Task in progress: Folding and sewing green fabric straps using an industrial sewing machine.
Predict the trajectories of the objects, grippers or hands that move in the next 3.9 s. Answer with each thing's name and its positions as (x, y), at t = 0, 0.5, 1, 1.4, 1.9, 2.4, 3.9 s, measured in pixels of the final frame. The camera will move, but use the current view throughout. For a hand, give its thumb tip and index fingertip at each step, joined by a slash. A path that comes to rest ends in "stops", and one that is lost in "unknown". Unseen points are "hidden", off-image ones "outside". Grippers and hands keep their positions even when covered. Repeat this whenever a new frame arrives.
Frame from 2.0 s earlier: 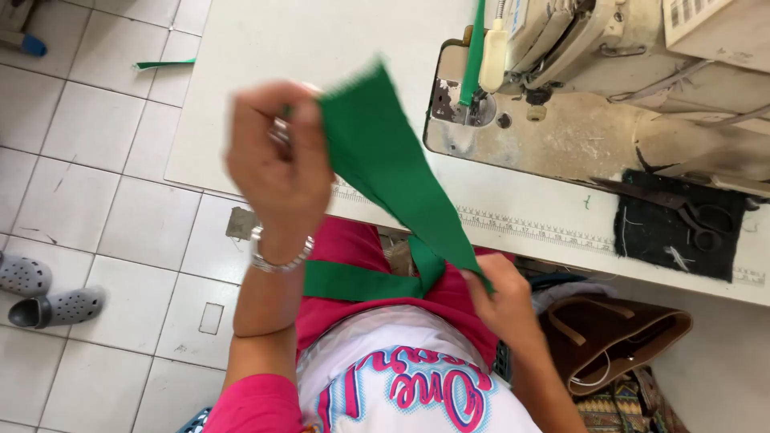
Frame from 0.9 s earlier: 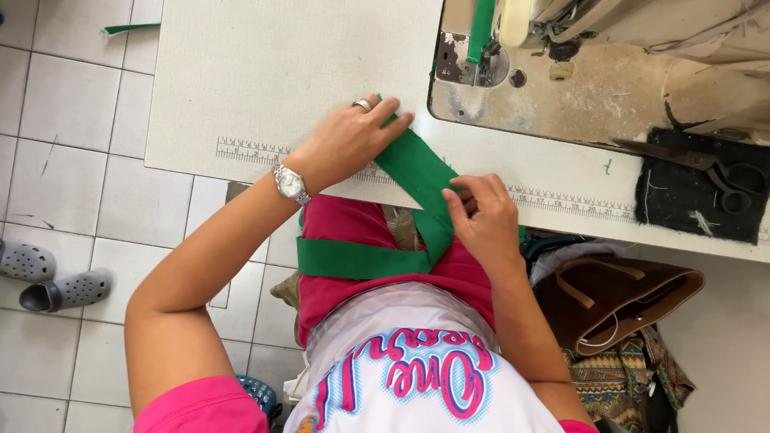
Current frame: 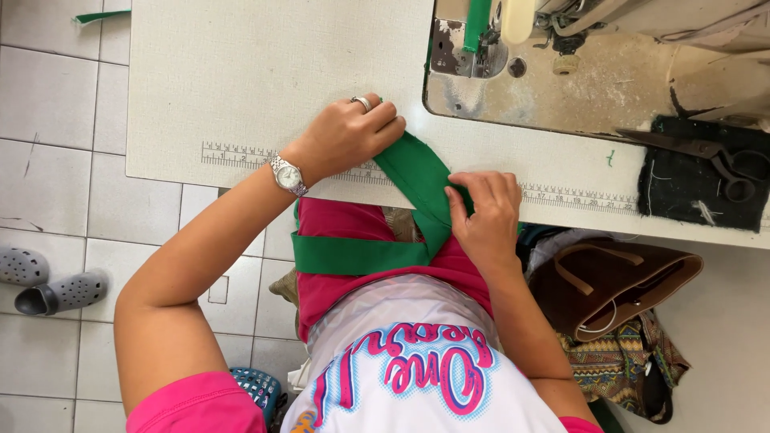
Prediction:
green fabric strap: (428, 192) (419, 192) (414, 184) (402, 176) (406, 166) (421, 180) (427, 178)
left hand: (392, 122)/(387, 130) (390, 130)/(386, 136) (402, 174)/(405, 133) (399, 184)/(410, 137) (394, 175)/(408, 130) (403, 179)/(403, 152) (405, 130)/(395, 138)
right hand: (449, 188)/(450, 178) (446, 196)/(430, 183) (421, 199)/(429, 178) (393, 194)/(416, 154) (397, 200)/(411, 168) (429, 205)/(432, 194) (438, 181)/(440, 184)

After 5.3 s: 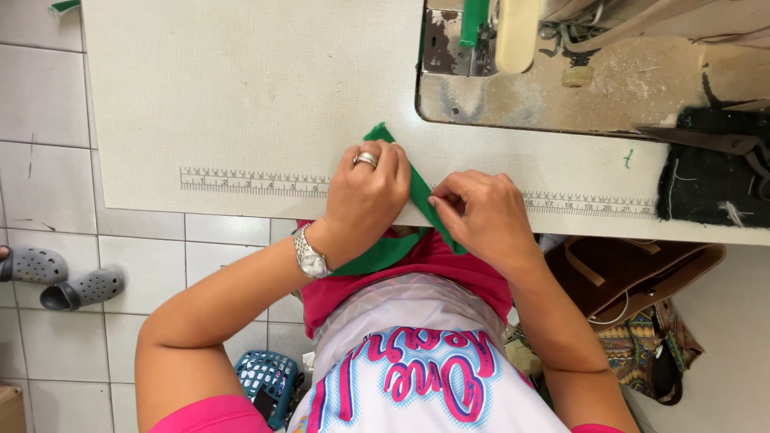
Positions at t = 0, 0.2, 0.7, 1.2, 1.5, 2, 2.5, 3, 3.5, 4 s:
green fabric strap: (423, 202) (433, 212) (480, 197) (482, 188) (483, 188) (474, 198) (479, 196) (485, 179) (485, 177) (501, 181)
left hand: (395, 158)/(393, 149) (436, 157)/(432, 124) (491, 127)/(482, 89) (490, 108)/(478, 69) (490, 103)/(481, 67) (487, 102)/(475, 68) (483, 90)/(478, 53) (490, 84)/(481, 32) (478, 82)/(476, 34) (479, 70)/(482, 17)
right hand: (437, 200)/(437, 200) (440, 195)/(442, 190) (529, 88)/(503, 79) (531, 94)/(498, 78) (531, 92)/(500, 75) (542, 108)/(520, 92) (536, 106)/(513, 89) (532, 72)/(499, 52) (543, 67)/(504, 48) (539, 102)/(530, 90)

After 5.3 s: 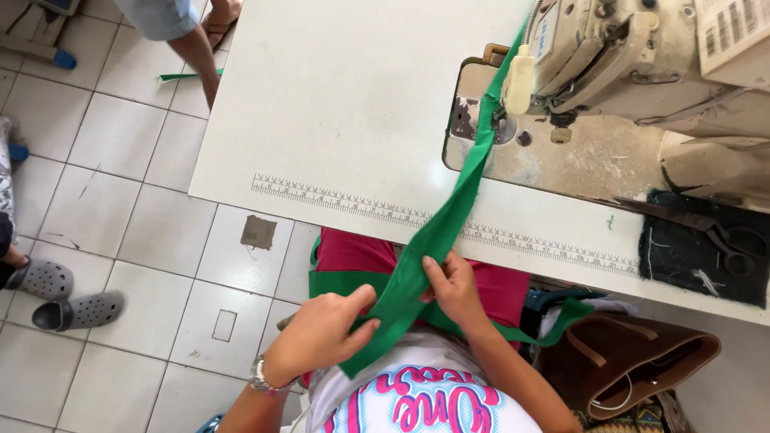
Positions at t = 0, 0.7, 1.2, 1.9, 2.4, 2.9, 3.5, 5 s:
green fabric strap: (431, 247) (454, 247) (455, 248) (480, 215) (475, 211) (475, 204) (475, 213) (484, 200)
left hand: (371, 328)/(365, 311) (446, 278)/(442, 266) (452, 280)/(447, 267) (465, 279)/(471, 265) (459, 276)/(471, 257) (470, 274)/(472, 261) (484, 178)/(499, 157) (493, 161)/(511, 141)
right hand: (426, 259)/(424, 269) (472, 254)/(473, 241) (475, 252)/(465, 245) (475, 250)/(472, 253) (473, 250)/(470, 258) (488, 236)/(473, 223) (491, 225)/(477, 216) (508, 173)/(494, 167)

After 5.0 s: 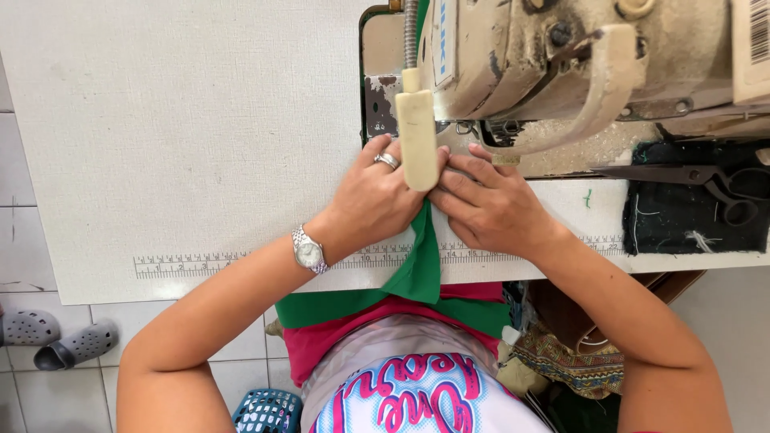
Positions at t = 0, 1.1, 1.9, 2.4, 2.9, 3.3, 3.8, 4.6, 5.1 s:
green fabric strap: (422, 241) (403, 269) (420, 244) (420, 223) (417, 218) (418, 239) (415, 240) (417, 226) (421, 216)
left hand: (425, 179)/(445, 149) (408, 305)/(391, 286) (416, 300)/(419, 293) (417, 297)/(424, 275) (429, 300)/(428, 282) (427, 185)/(431, 156) (424, 169)/(431, 147) (429, 161)/(434, 141) (421, 146)/(421, 122)
right hand: (447, 198)/(429, 189) (446, 244)/(442, 228) (423, 286)/(418, 275) (426, 285)/(422, 275) (448, 257)/(422, 247) (452, 255)/(420, 245) (453, 240)/(419, 229) (457, 195)/(419, 183) (460, 167)/(420, 147)

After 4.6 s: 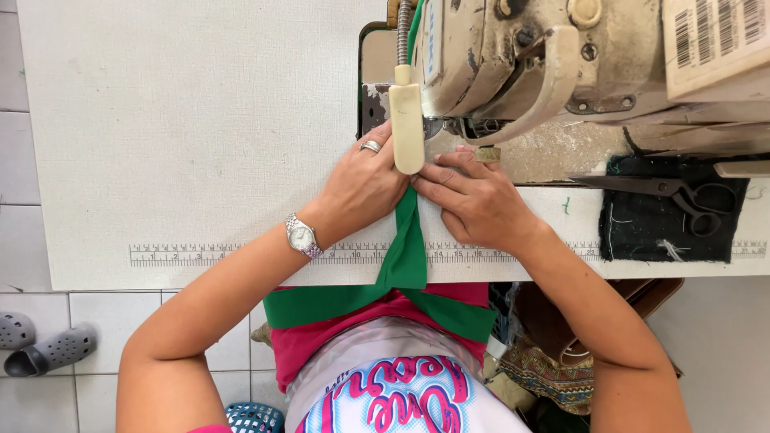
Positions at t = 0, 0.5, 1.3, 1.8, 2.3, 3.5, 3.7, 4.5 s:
green fabric strap: (407, 223) (410, 214) (391, 252) (402, 246) (409, 221) (407, 194) (409, 186) (405, 213)
left hand: (419, 162)/(424, 144) (413, 149)/(413, 126) (397, 305)/(382, 281) (395, 296)/(392, 286) (407, 293)/(420, 281) (421, 294)/(428, 270) (410, 283)/(417, 262) (414, 159)/(417, 148)
right hand: (444, 194)/(410, 181) (448, 169)/(411, 149) (426, 248)/(426, 226) (410, 287)/(404, 277) (410, 283)/(411, 274) (437, 241)/(411, 228) (434, 239)/(412, 225) (438, 219)/(409, 205)

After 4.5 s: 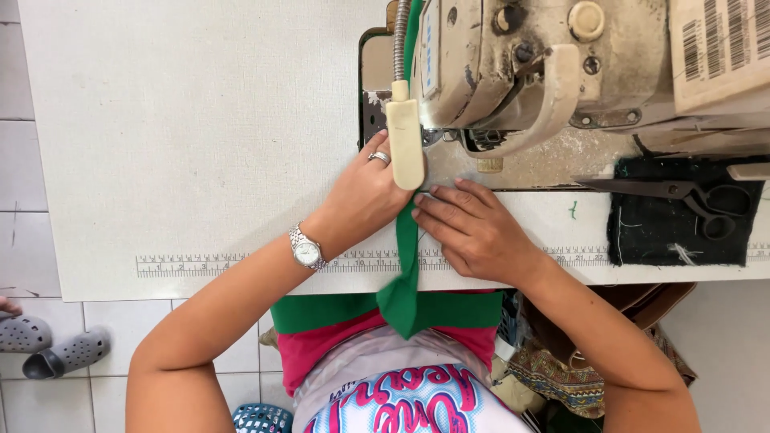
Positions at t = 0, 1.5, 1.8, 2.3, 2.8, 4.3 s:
green fabric strap: (408, 223) (428, 220) (437, 234) (397, 271) (405, 256) (411, 223)
left hand: (416, 168)/(419, 156) (415, 163)/(411, 146) (443, 277)/(411, 264) (401, 322)/(392, 296) (396, 318)/(388, 296) (421, 329)/(418, 304)
right hand: (441, 230)/(411, 215) (439, 178)/(416, 151) (450, 190)/(439, 159) (409, 273)/(403, 265) (409, 296)/(402, 287) (450, 283)/(421, 271)

